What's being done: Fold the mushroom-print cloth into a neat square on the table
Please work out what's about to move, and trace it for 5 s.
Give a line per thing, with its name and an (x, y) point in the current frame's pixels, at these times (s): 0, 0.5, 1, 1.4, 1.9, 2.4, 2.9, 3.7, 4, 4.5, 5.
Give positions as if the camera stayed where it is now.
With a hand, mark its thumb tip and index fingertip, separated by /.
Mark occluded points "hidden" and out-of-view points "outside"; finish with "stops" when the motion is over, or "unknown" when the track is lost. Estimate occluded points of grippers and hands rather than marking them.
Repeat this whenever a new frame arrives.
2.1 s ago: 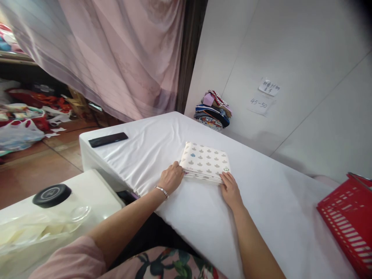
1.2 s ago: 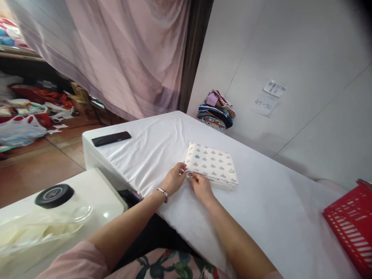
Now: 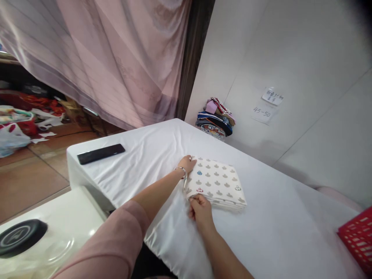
left hand: (195, 161)/(192, 158) (193, 158)/(193, 155) (190, 171)/(190, 171) (189, 194)/(191, 190) (188, 192)/(195, 192) (193, 193)/(195, 192) (192, 193)/(194, 193) (192, 197)/(195, 193) (188, 196)/(193, 192) (187, 197)/(194, 193) (202, 196)/(203, 192)
right hand: (191, 198)/(191, 203) (189, 198)/(190, 204) (188, 208)/(185, 209) (216, 203)/(210, 193) (236, 208)/(230, 199) (248, 197)/(246, 204) (241, 198)/(242, 204) (239, 196)/(242, 200) (240, 198)/(242, 198) (241, 198)/(241, 189) (227, 201)/(222, 195)

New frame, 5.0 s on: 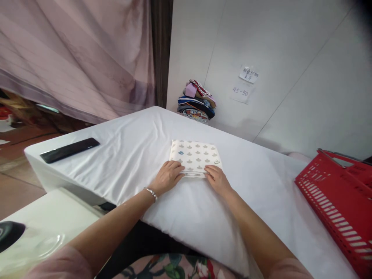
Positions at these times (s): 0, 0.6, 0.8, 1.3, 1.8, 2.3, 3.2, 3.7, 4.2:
white mushroom-print cloth: (195, 157) (194, 157) (194, 157) (195, 159) (194, 161) (193, 160) (193, 160) (198, 168) (206, 172)
left hand: (183, 173)/(185, 170) (183, 173)/(185, 174) (184, 175)/(184, 177) (189, 162)/(187, 154) unknown
right hand: (207, 174)/(202, 170) (207, 176)/(202, 172) (207, 178)/(201, 173) (206, 179)/(201, 175) (201, 154)/(204, 149) (201, 154)/(204, 149) (213, 164)/(216, 155) (224, 164)/(223, 150) (224, 166)/(234, 162)

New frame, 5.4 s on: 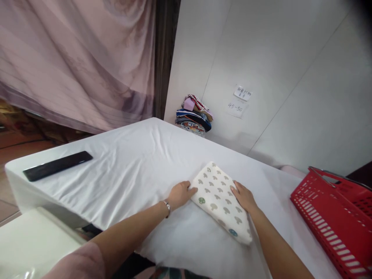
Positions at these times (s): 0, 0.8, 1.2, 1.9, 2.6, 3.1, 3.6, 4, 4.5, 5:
white mushroom-print cloth: (221, 198) (221, 199) (220, 193) (215, 190) (216, 189) (219, 180) (226, 180) (221, 183) (222, 185) (224, 186)
left hand: (195, 188)/(189, 193) (198, 194)/(192, 197) (203, 201)/(193, 207) (201, 197)/(195, 207) (201, 175)/(198, 169) (203, 177)/(199, 172) (200, 174)/(209, 170) (193, 190)/(201, 187) (199, 198)/(206, 189) (206, 193)/(210, 192)
right hand: (233, 188)/(234, 182) (212, 170)/(214, 174) (205, 167)/(210, 173) (216, 174)/(217, 168) (232, 182)/(234, 185) (232, 171)/(233, 166) (221, 210)/(221, 194) (240, 218)/(230, 203) (230, 212)/(226, 204) (229, 207)/(225, 200)

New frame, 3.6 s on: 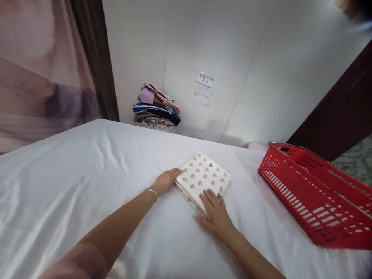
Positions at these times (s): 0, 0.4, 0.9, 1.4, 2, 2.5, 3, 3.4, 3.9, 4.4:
white mushroom-print cloth: (203, 178) (197, 184) (198, 188) stops
left hand: (173, 179)/(184, 172) (166, 204)/(176, 196) (175, 213)/(181, 200) (182, 204)/(187, 200) (180, 203)/(188, 199) (177, 206)/(185, 205) (186, 211)/(189, 208) (186, 208)/(189, 208) (187, 212)/(188, 210) (186, 208)/(188, 209)
right hand: (202, 215)/(199, 196) (222, 214)/(210, 202) (212, 214)/(206, 207) (209, 209)/(204, 203) (210, 210)/(204, 206) (211, 211)/(205, 207) (206, 215)/(202, 209) (206, 211)/(201, 208) (203, 215)/(201, 214) (206, 213)/(202, 212)

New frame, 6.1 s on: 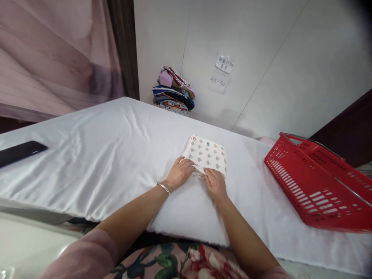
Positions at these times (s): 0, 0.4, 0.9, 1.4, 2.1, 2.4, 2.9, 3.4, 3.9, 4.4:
right hand: (207, 176)/(202, 169) (211, 174)/(206, 166) (209, 176)/(203, 170) (208, 177)/(202, 170) (210, 176)/(204, 169) (210, 178)/(203, 170) (192, 175)/(194, 162) (193, 150)/(193, 145) (193, 139)/(195, 136) (193, 138)/(195, 138)

